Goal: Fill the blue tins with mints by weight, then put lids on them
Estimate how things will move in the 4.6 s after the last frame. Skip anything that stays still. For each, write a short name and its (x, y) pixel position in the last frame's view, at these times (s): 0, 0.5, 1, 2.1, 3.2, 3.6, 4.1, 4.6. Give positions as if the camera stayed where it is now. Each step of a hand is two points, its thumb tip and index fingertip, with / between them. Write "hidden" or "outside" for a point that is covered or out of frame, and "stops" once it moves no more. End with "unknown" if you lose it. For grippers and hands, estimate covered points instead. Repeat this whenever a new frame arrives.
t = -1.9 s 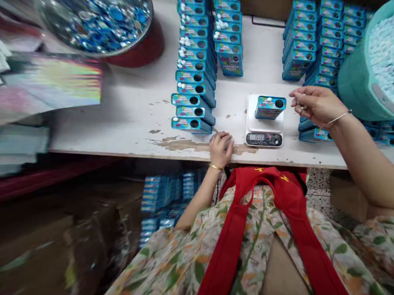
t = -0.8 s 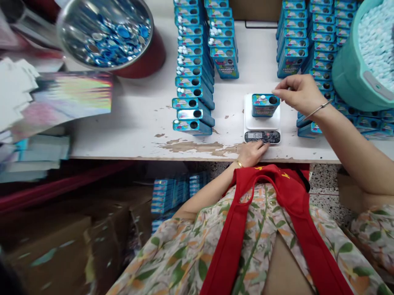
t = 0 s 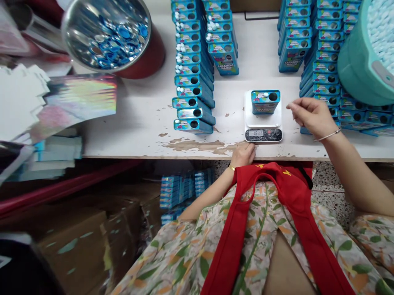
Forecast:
left hand: (253, 149)/(253, 151) (270, 95)/(267, 98) (273, 105)/(272, 93) (239, 140)/(237, 136) (239, 140)/(238, 136) (239, 140)/(238, 136) (239, 140)/(237, 136) (270, 102)/(270, 84)
right hand: (285, 105)/(287, 110) (276, 130)/(275, 123) (277, 126)/(275, 125) (287, 89)/(286, 81) unknown

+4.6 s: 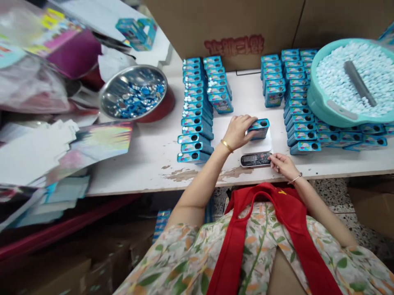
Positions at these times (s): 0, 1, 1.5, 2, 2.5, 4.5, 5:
blue mint tin: (259, 129) (276, 98) stops
blue mint tin: (221, 102) (233, 106) (258, 131) (254, 131) stops
left hand: (259, 131)/(258, 117) (238, 104)/(233, 103) (261, 128)/(258, 121) (233, 163)/(231, 158) (232, 162)/(231, 158) (234, 158)/(233, 154) (234, 156)/(234, 153)
right hand: (269, 156)/(269, 160) (278, 167)/(277, 165) (278, 169)/(276, 167) (266, 136)/(269, 137) (256, 125)/(255, 123) (337, 78)/(328, 81) (262, 119)/(262, 118)

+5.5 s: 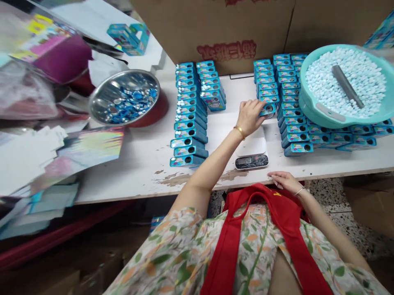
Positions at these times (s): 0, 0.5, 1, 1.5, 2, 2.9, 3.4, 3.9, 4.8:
blue mint tin: (213, 99) (213, 89) (237, 117) (249, 132) stops
small white mints: hidden hidden hidden hidden hidden hidden hidden (301, 101) (259, 121)
left hand: (265, 116)/(266, 105) (226, 101)/(222, 90) (235, 117)/(236, 112) (248, 129)/(245, 119) (226, 167)/(225, 161) stops
right hand: (270, 176)/(267, 176) (272, 173)/(268, 173) (271, 177)/(270, 177) (273, 178)/(272, 177) (262, 145)/(267, 144) (285, 89)/(285, 84) unknown

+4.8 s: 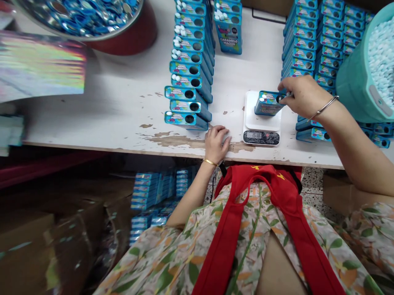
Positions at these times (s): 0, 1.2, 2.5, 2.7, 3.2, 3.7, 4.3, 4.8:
blue mint tin: (270, 103) (270, 103) (310, 86) (303, 93) (302, 89) stops
blue mint tin: (229, 34) (229, 34) (229, 34) (229, 34) (232, 19) (241, 38) (248, 93) (248, 93)
small white mints: (286, 93) (286, 138) (283, 153) (285, 153) (280, 144) (275, 135) (276, 142) (280, 110)
left hand: (230, 136)/(229, 132) (233, 133)/(231, 126) (296, 95)/(297, 80) (296, 96)/(295, 84) (259, 34)/(252, 27) (240, 35)/(239, 28) (237, 102)/(239, 92) (227, 136)/(225, 120)
right hand: (282, 101)/(276, 93) (282, 136)/(283, 133) (282, 150)/(279, 148) (284, 148)/(280, 146) (269, 134)/(262, 129) (275, 132)/(276, 129) (277, 139)/(277, 135) (279, 110)/(278, 103)

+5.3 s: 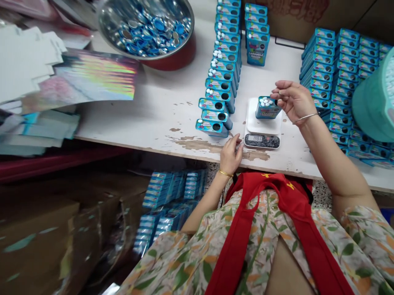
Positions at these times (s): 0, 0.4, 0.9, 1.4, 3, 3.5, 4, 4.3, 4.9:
small white mints: hidden hidden hidden hidden hidden hidden (346, 86) (283, 97) (296, 112)
left hand: (243, 144)/(241, 135) (244, 144)/(243, 137) (244, 144)/(245, 138) (272, 119)/(266, 97) (272, 118)/(268, 99) (240, 147)/(239, 141) stops
right hand: (277, 89)/(277, 85) (276, 91)/(277, 86) (275, 102)/(274, 100) (283, 100)/(281, 97) unknown

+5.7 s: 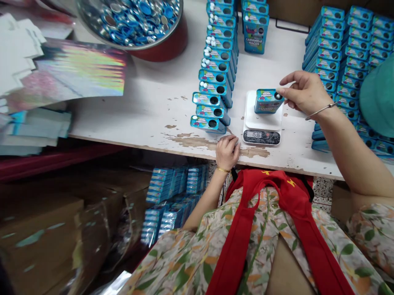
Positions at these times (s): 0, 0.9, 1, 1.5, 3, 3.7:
blue mint tin: (255, 34) (255, 34) (255, 34) (255, 34) (255, 34) (270, 106)
left hand: (239, 143)/(239, 140) (238, 143)/(239, 140) (238, 143)/(239, 140) (238, 142)/(238, 140) (288, 56)/(285, 42) (271, 104)/(269, 98)
right hand: (272, 91)/(281, 88) (279, 81)/(284, 86) (285, 84)/(288, 87) (292, 141)/(293, 142) (291, 146)/(287, 146) (289, 149)/(289, 145)

